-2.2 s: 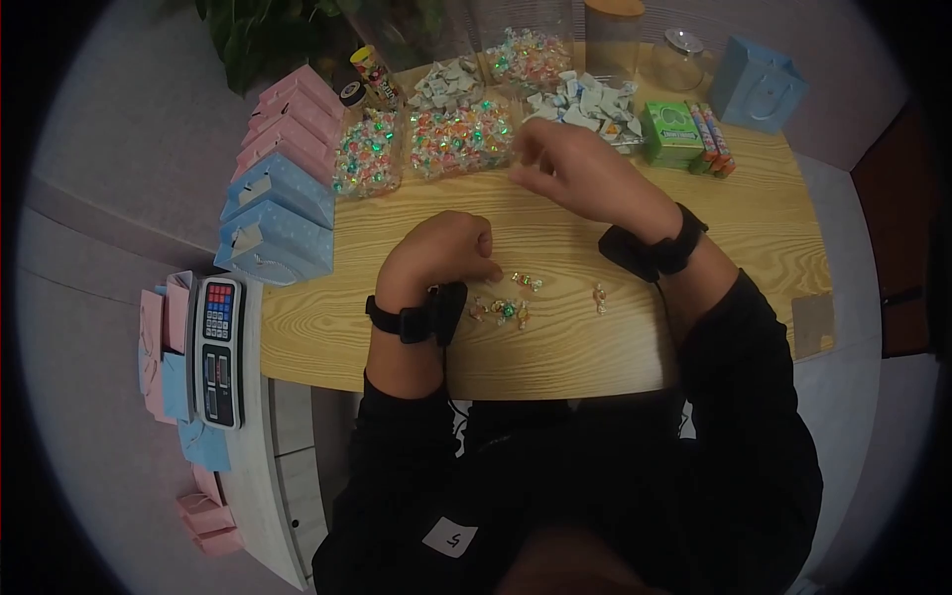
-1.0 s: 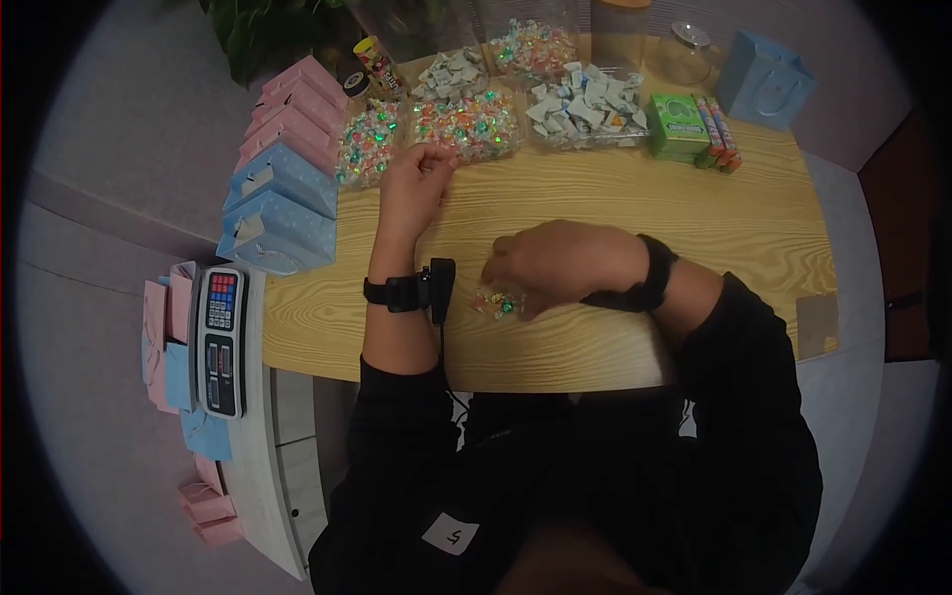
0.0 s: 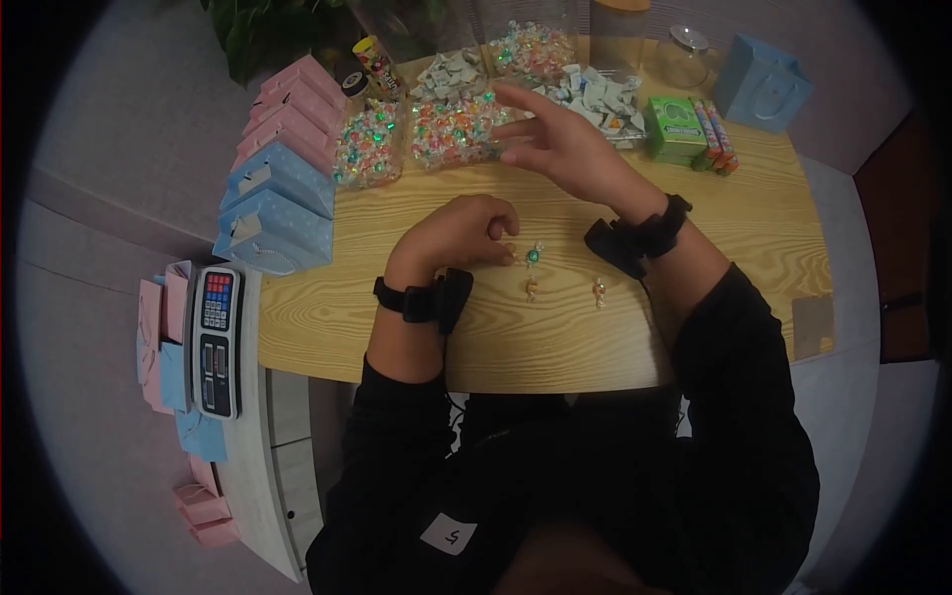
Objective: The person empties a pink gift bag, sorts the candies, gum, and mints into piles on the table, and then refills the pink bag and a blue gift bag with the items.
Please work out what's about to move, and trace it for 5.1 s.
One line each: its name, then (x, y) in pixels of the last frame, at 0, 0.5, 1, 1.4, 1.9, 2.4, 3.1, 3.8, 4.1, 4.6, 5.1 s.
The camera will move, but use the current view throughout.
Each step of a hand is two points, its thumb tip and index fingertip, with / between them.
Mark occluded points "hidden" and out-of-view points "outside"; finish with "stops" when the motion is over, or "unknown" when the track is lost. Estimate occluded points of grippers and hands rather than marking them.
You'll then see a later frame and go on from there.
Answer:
blue gift bag: (762, 85) (762, 85) (762, 85) (762, 85) (762, 85) (762, 85) (762, 85) (837, 199) (713, 263) (547, 279) (577, 247)
green wrapped candy: (533, 256) (533, 256) (533, 256) (542, 245) (491, 172) hidden hidden hidden hidden hidden hidden
orange wrapped candy: (531, 289) (531, 289) (531, 289) (531, 289) (531, 289) (526, 267) hidden hidden hidden hidden hidden
left hand: (506, 257)/(508, 236) (452, 143)/(444, 136) (531, 254)/(516, 241) (526, 253)/(516, 243) (486, 188)/(477, 187) (434, 141)/(421, 133) (457, 144)/(454, 142) (531, 183)/(526, 179) (571, 199)/(569, 209) (521, 151)/(546, 152) (543, 167)/(570, 179)
right hand: (503, 154)/(496, 98) (602, 296)/(590, 267) (588, 252)/(584, 243) (534, 167)/(533, 138) (551, 217)/(546, 196) (539, 266)/(532, 256) (735, 22)/(734, 13) (857, 177)/(863, 179) (772, 251)/(776, 230) (599, 227)/(587, 200) (658, 255)/(658, 233)

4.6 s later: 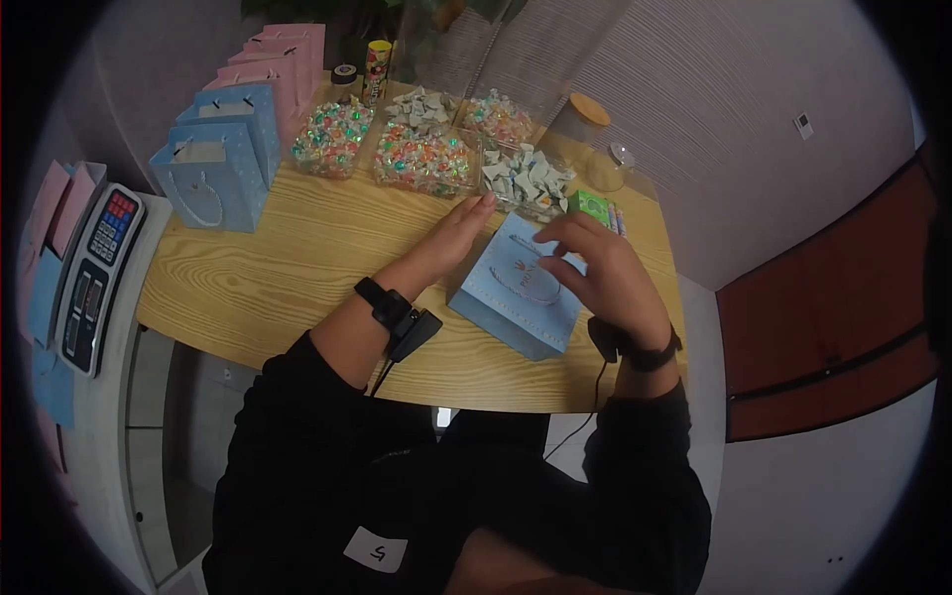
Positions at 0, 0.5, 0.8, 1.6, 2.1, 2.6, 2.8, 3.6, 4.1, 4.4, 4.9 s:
blue gift bag: (521, 287) (516, 281) (515, 263) (541, 253) (552, 231) (576, 198) (647, 209) (547, 188) (219, 276) (186, 240) (195, 211)
left hand: (493, 196)/(496, 204) (504, 213)/(510, 231) (489, 208)/(498, 216) (461, 186)/(485, 206) (454, 176)/(475, 208) (466, 189)/(476, 217) (466, 199)/(475, 216) (503, 230)/(477, 183) (195, 271)/(190, 253) (157, 243)/(157, 226) (154, 223)/(155, 195)
right hand: (550, 265)/(548, 244) (569, 302)/(564, 289) (574, 277)/(571, 246) (590, 253)/(600, 216) (597, 240)/(603, 182) (646, 195)/(633, 159) (669, 215)/(642, 187) (569, 248)/(556, 197) (573, 239)/(545, 195) (572, 247)/(545, 206) (440, 143)/(422, 120)

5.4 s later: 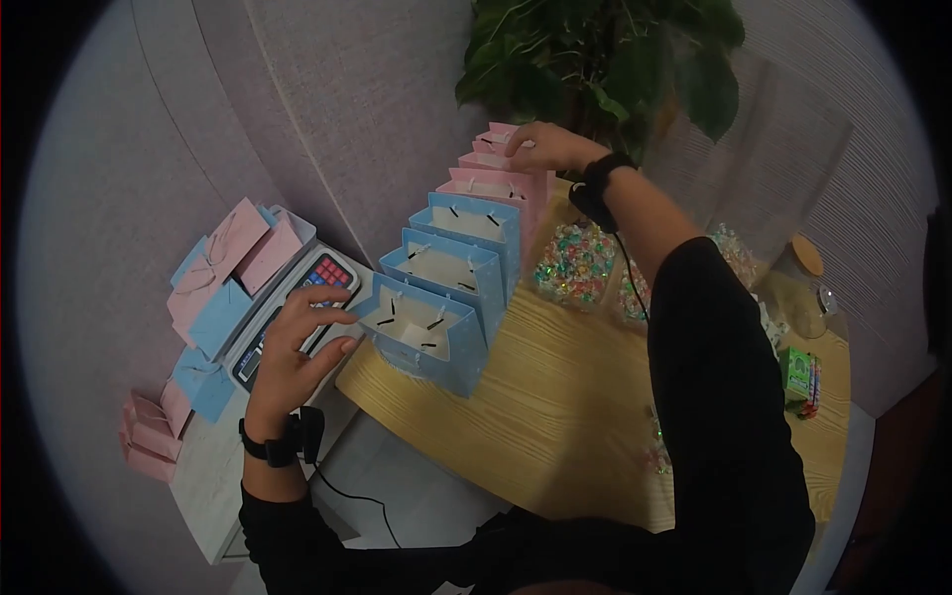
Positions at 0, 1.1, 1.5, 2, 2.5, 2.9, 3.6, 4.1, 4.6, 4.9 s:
blue gift bag: (424, 333) (424, 339) (425, 323) (428, 321) (439, 296) (440, 277) stops
blue gift bag: (446, 272) (450, 270) (456, 251) (468, 254) (473, 240) stops
blue gift bag: (473, 225) (472, 224) (483, 214) (503, 215) (505, 201) stops
bunch of three pink gift bags: (506, 176) (518, 95) (752, 318) outside outside (379, 455) (378, 369) stops
purple candy stick pack: (728, 450) (728, 450) (728, 450) (728, 450) (728, 450) (728, 450) (728, 450) (728, 450) (728, 450) (639, 522)
left hand: (356, 347)/(352, 320) (441, 418)/(442, 397) (445, 397)/(440, 374) (436, 405)/(433, 378) (440, 374)/(437, 350) (240, 432)/(246, 424) (350, 476)/(350, 469) (361, 499)/(359, 477) (563, 572)/(581, 552) (611, 561)/(622, 549)
right hand: (510, 169)/(513, 155) (558, 74)/(576, 72) (849, 361)/(855, 346) outside outside (369, 521)/(383, 506) (439, 428)/(446, 407) (416, 478)/(423, 459) outside (624, 580)/(647, 571)

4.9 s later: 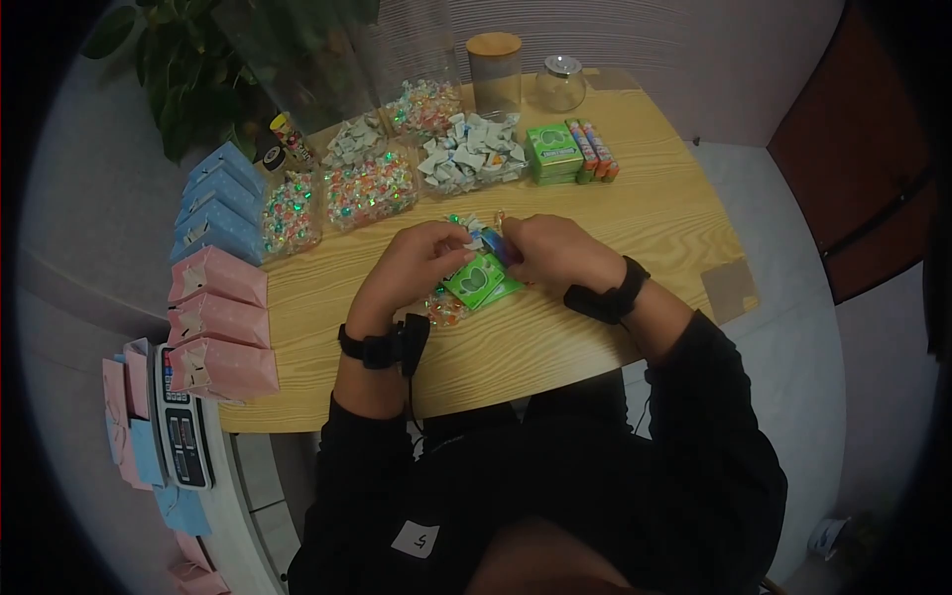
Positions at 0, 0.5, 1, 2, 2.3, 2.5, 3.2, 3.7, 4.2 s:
purple candy stick pack: (500, 247) (466, 248) (522, 152) (607, 143) (595, 140) stops
green Doublemint gum pack: (473, 280) (473, 280) (473, 280) (473, 280) (473, 280) (473, 280) (476, 280) (475, 300) (496, 256)
green Doublemint gum pack: (503, 286) (503, 286) (503, 286) (503, 286) (503, 286) (503, 286) (546, 280) (486, 280) (515, 253)
left hand: (470, 258)/(469, 245) (456, 234)/(459, 203) (430, 217)/(427, 197) (417, 222)/(414, 206) (418, 222)/(416, 215) (426, 236)/(421, 227) (468, 296)/(448, 266) (463, 272)/(451, 263) (486, 278)/(483, 256)
right hand: (513, 266)/(522, 243) (496, 245)/(483, 239) (552, 175)/(545, 158) (618, 139)/(612, 146) (608, 139)/(607, 137) (529, 267)/(519, 244) (563, 290)/(558, 256) (495, 312)/(496, 255) (501, 270)/(511, 244)

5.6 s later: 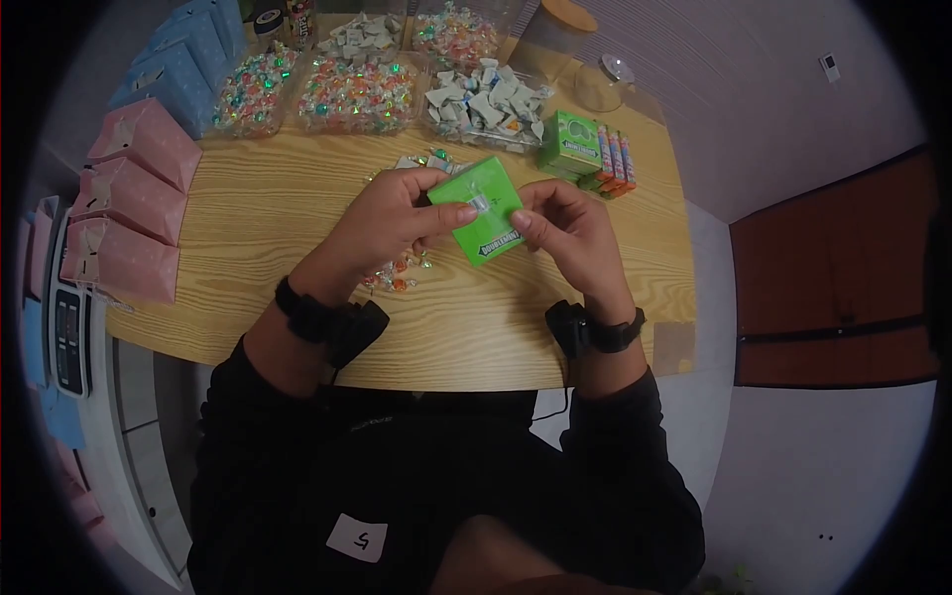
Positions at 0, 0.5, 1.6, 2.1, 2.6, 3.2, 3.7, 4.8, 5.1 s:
green Doublemint gum pack: (476, 213) (471, 265) (575, 139) stops
green Doublemint gum pack: (480, 207) (473, 261) (581, 129) stops
bunch of white wrapped mints: (433, 182) (433, 182) (433, 182) (433, 182) (433, 182) (405, 201) (501, 103) hidden hidden
left hand: (471, 213)/(470, 206) (469, 249)/(470, 248) (417, 166)/(421, 169) (388, 151)/(391, 152) (397, 176)/(399, 166) (383, 227)/(380, 204) (387, 218)/(382, 204) (391, 186)/(387, 165) (394, 202)/(392, 180)
right hand: (510, 228)/(517, 194) (488, 288)/(463, 210) (584, 169)/(575, 100) (580, 191)/(575, 125) (480, 246)/(470, 192) (430, 218)/(423, 196) (488, 114)/(504, 98) (491, 120)/(488, 102) (474, 162)/(475, 154)

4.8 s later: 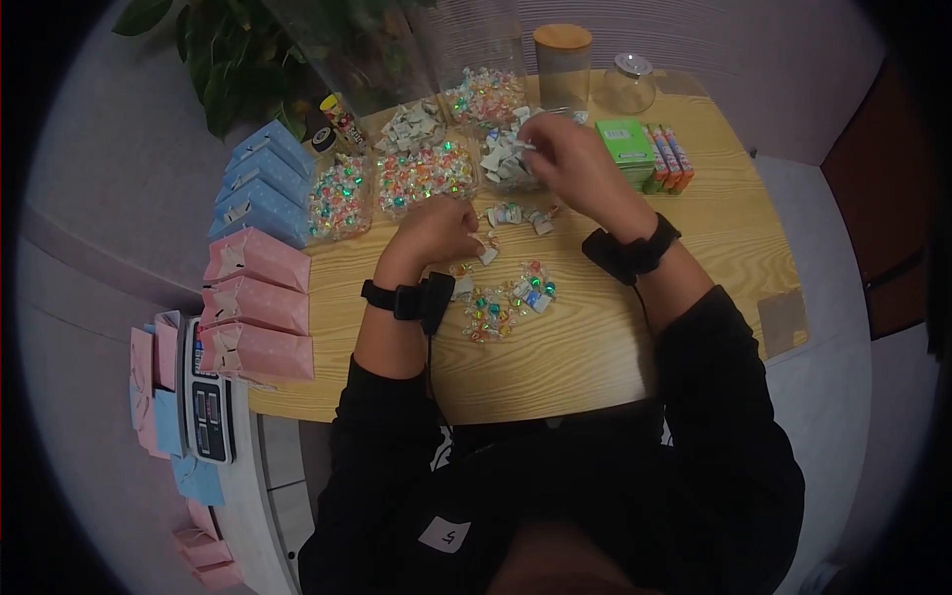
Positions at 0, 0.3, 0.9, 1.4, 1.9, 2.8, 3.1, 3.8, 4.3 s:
white and blue wrapped mint: (535, 299) (535, 299) (535, 299) (535, 299) (535, 299) (535, 299) (535, 299) (522, 278) hidden
left hand: (476, 249)/(468, 233) (483, 261)/(476, 244) (478, 164)/(476, 154) (495, 233)/(490, 219) (494, 155)/(488, 144) (493, 214)/(502, 202) (504, 224)/(518, 211) (464, 216)/(462, 221) (474, 243)/(470, 236)
right hand: (531, 169)/(523, 155) (539, 207)/(537, 199) (544, 216)/(532, 199) (552, 201)/(549, 193) (535, 243)/(537, 240) (505, 272)/(496, 274) (551, 160)/(537, 143) (546, 274)/(544, 265) (567, 231)/(563, 211)

